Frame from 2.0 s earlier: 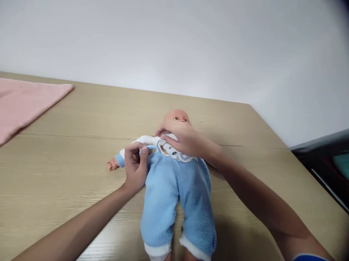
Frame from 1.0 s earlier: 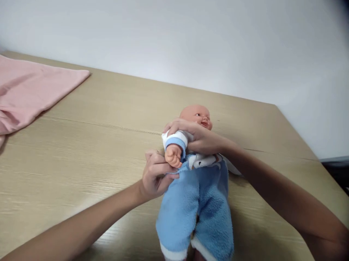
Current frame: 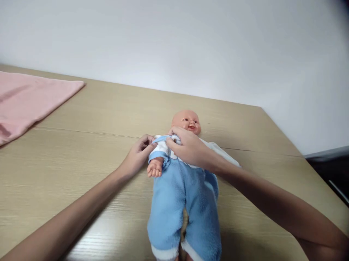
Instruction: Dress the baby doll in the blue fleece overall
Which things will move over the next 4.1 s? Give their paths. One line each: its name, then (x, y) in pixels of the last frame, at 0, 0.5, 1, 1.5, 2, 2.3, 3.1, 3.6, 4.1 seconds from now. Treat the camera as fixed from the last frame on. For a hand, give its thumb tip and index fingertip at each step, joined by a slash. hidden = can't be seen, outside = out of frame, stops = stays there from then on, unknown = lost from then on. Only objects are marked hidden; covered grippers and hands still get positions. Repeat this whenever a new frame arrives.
baby doll in white top: (185, 165) (185, 165) (187, 164) (187, 164) (187, 168) (186, 167) (175, 170) (185, 171) (185, 172)
blue fleece overall: (184, 191) (185, 192) (188, 192) (188, 190) (188, 193) (187, 195) (184, 197) (195, 199) (198, 202)
left hand: (159, 143)/(155, 146) (160, 140)/(157, 141) (165, 144)/(163, 143) (158, 164)/(156, 145) (146, 165)/(147, 158) (149, 166)/(147, 158) (205, 167)/(205, 163) (231, 178)/(228, 185) (245, 181)/(240, 178)
right hand: (168, 140)/(169, 143) (162, 137)/(164, 139) (174, 138)/(172, 137) (159, 139)/(160, 140) unknown

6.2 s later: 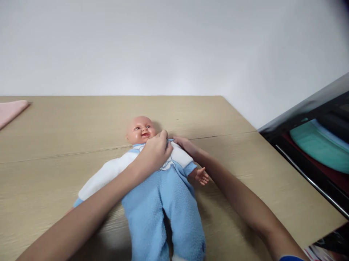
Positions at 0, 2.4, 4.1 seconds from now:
baby doll in white top: (155, 171) (155, 171) (154, 163)
blue fleece overall: (161, 196) hidden (154, 187)
right hand: (168, 141)/(168, 143) (197, 159)/(185, 146) (189, 159)/(186, 136)

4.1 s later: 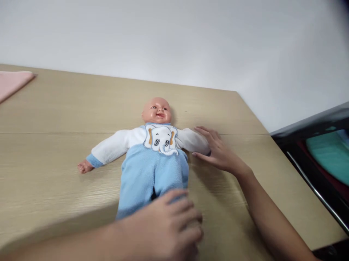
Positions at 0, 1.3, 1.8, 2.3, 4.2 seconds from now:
baby doll in white top: (157, 152) (158, 153) (159, 149) (160, 150) (142, 141)
blue fleece overall: (154, 175) (155, 177) (158, 173) (156, 179) (129, 178)
right hand: (194, 154)/(194, 129) (208, 173)/(201, 168) (191, 131)/(186, 130) (195, 124)/(206, 115) (159, 144)/(167, 139)

